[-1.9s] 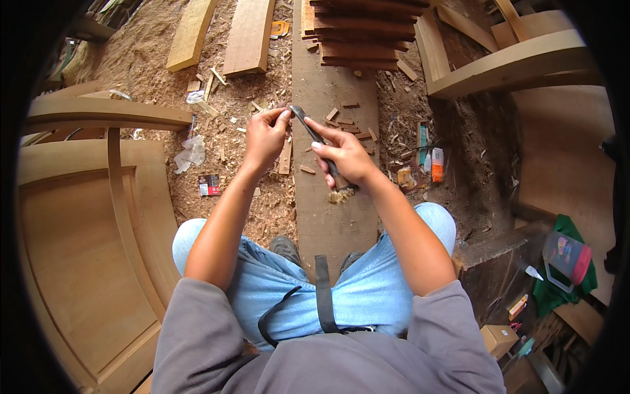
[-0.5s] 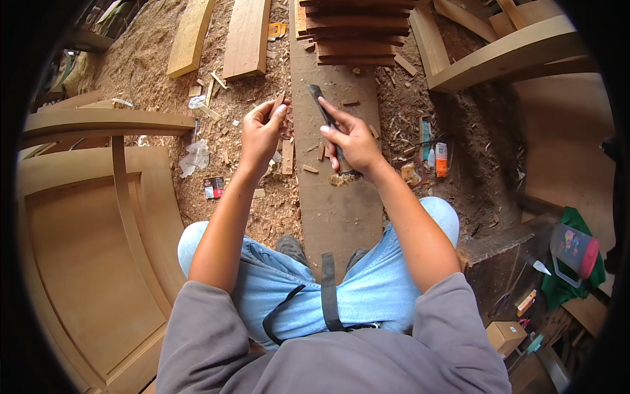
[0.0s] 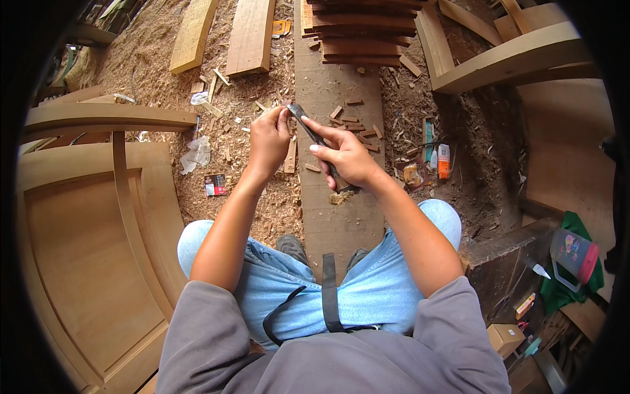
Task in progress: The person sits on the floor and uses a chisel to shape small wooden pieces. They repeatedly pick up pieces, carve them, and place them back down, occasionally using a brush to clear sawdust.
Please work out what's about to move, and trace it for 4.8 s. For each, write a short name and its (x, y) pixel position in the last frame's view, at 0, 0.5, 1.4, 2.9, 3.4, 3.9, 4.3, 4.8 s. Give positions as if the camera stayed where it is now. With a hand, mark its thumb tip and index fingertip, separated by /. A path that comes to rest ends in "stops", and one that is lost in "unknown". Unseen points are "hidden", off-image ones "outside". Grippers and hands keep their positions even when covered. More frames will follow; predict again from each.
dark chisel with frayed wooden handle: (320, 145) (349, 133) (370, 124) (327, 158) (329, 162) (331, 156) (328, 157) (373, 135)
small wooden peg: (285, 109) (286, 112) (289, 113) (299, 112) (305, 118) (297, 113) (299, 115) (321, 127)
left hand: (286, 112)/(289, 113) (290, 117)/(293, 118) (293, 118)/(293, 124) (295, 117)/(293, 122) (306, 122)/(302, 127) (299, 119)/(297, 120) (298, 121)/(297, 119) (320, 126)/(318, 124)
right hand: (312, 151)/(304, 121) (347, 113)/(351, 91) (369, 104)/(377, 85) (317, 156)/(313, 130) (333, 141)/(336, 120) (323, 152)/(320, 128) (319, 153)/(315, 130) (384, 115)/(380, 106)

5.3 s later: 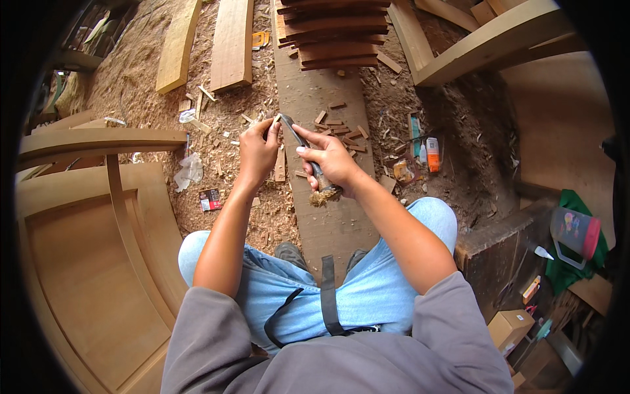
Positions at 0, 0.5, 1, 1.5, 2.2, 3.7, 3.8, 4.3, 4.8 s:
dark chisel with frayed wooden handle: (308, 155) (308, 161) (310, 152) (348, 138) (305, 156) (337, 141) (325, 145) (319, 157) (339, 134)
small wooden peg: (276, 120) (278, 121) (278, 119) (301, 135) (272, 120) (275, 110) (279, 113) (287, 120) (267, 108)
left hand: (279, 122)/(274, 119) (285, 128)/(283, 127) (275, 124)/(278, 122) (289, 136)/(290, 134) (273, 119)/(283, 129) (273, 114)/(283, 127) (278, 116)/(287, 128) (288, 122)/(294, 132) (270, 116)/(279, 128)
right hand: (298, 151)/(293, 128) (315, 135)/(312, 119) (300, 151)/(295, 127) (352, 116)/(361, 107) (297, 157)/(290, 135) (331, 136)/(330, 109) (321, 150)/(316, 122) (311, 161)/(307, 137) (333, 123)/(335, 99)

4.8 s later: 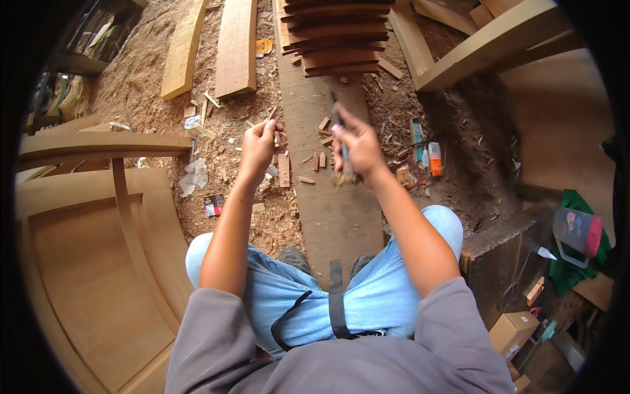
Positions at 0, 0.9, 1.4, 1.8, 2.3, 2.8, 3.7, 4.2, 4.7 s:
dark chisel with frayed wooden handle: (343, 140) (353, 128) (313, 160) (312, 159) (312, 158) (312, 163) (342, 139) (349, 140) (339, 159)
small wooden peg: (272, 114) (277, 120) (280, 126) (278, 125) (281, 128) (281, 133) (296, 126) (298, 180) (302, 206)
left hand: (275, 122)/(284, 134) (280, 124)/(289, 135) (281, 126)/(290, 137) (280, 125)/(289, 136) (281, 129)/(292, 137) (282, 134)/(290, 145) (291, 133)/(288, 126) (300, 185)/(298, 181) (302, 209)/(299, 204)
right hand: (337, 128)/(338, 105) (347, 119)/(352, 99) (305, 162)/(299, 140) (303, 162)/(298, 137) (303, 162)/(297, 139) (302, 167)/(297, 143) (347, 118)/(334, 116) (353, 150)/(338, 126) (332, 166)/(337, 154)

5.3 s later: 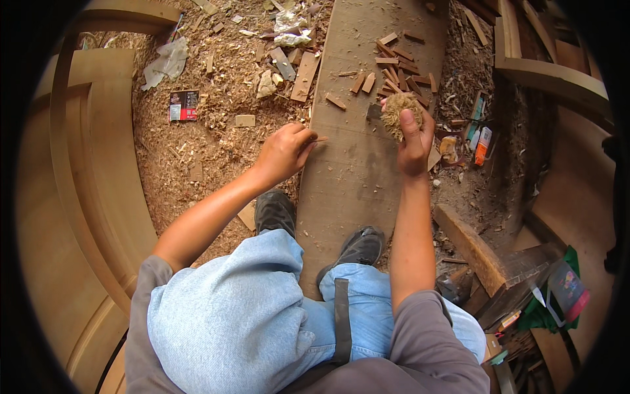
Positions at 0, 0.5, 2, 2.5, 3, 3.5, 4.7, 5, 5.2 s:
dark chisel with frayed wooden handle: (394, 114) (367, 140) (343, 144) (352, 141) (339, 143) (352, 140) (343, 138) (340, 138) (336, 140)
right hand: (410, 109)/(391, 98) (389, 135)/(368, 150) (363, 138)/(341, 148) (366, 136)/(340, 145) (353, 134)/(333, 143) (367, 133)/(337, 139) (359, 127)/(334, 134) stops

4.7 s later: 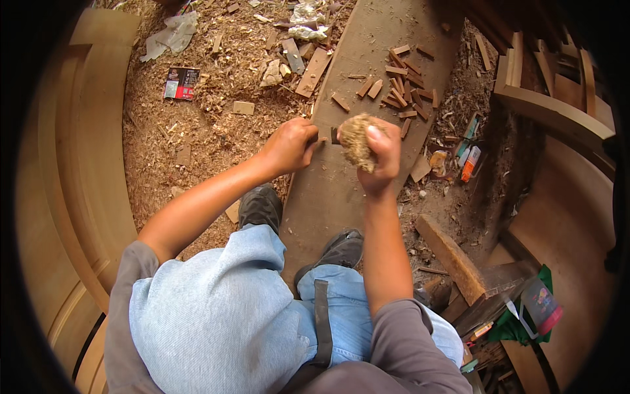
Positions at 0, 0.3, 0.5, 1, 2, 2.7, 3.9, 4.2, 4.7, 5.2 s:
right hand: (371, 130)/(342, 134) (370, 132)/(342, 133) (370, 132)/(340, 135) (374, 137)/(346, 140) (379, 135)/(354, 145) (377, 133)/(349, 138) (376, 132)/(350, 136) (371, 133)/(344, 141) stops

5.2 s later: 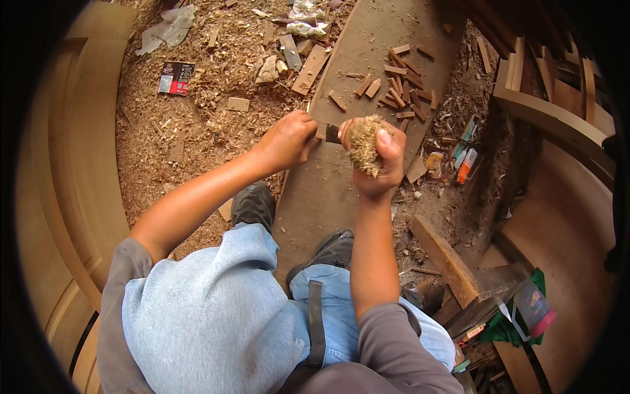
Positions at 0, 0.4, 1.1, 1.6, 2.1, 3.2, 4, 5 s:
dark chisel with frayed wooden handle: (355, 139) (341, 138) (345, 136) (339, 138) (351, 140) (356, 139) (352, 140) (348, 137)

